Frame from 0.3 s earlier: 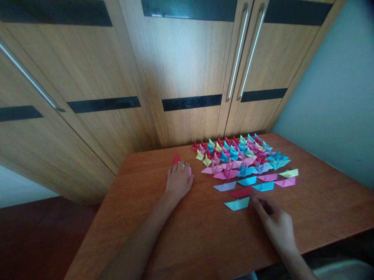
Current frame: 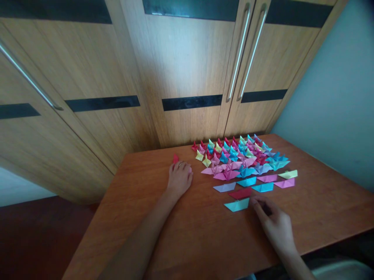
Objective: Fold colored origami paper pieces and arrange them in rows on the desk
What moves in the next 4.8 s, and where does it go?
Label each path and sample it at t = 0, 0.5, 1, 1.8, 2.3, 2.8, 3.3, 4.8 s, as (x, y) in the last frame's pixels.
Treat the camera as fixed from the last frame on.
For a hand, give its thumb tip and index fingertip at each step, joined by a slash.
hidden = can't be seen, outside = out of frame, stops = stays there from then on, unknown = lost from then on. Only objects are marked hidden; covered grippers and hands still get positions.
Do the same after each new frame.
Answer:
light pink folded paper boat: hidden (186, 173) (230, 204) (264, 204) stops
red folded paper boat: (175, 159) (175, 159) (175, 159) (175, 159) (175, 159) (175, 159) (175, 161) (206, 197)
left hand: (191, 172)/(191, 165) (187, 179)/(189, 164) (230, 209)/(231, 213) (284, 246)/(272, 224) (290, 249)/(271, 217) (243, 205)/(247, 197) (175, 166)/(173, 161) (203, 202)/(202, 203)
right hand: (254, 202)/(252, 199) (252, 202)/(250, 199) (232, 207)/(227, 200) (275, 203)/(274, 206) (270, 198)/(274, 203) (275, 199)/(275, 199) (242, 195)/(241, 197) (203, 197)/(203, 200)

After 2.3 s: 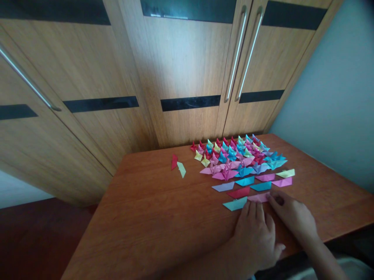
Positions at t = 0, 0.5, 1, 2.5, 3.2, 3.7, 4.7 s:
red folded paper boat: (174, 162) (174, 162) (174, 162) (205, 196) (265, 182) (284, 194) (280, 193)
left hand: (288, 247)/(269, 215) (241, 204)/(245, 196) (174, 166)/(172, 162) (202, 202)/(201, 202) (194, 194)/(196, 196) stops
right hand: (268, 197)/(272, 202) (273, 198)/(274, 198) (240, 194)/(239, 197) (202, 197)/(202, 200) (275, 181)/(274, 180) (288, 193)/(294, 189) (285, 185)/(288, 180)

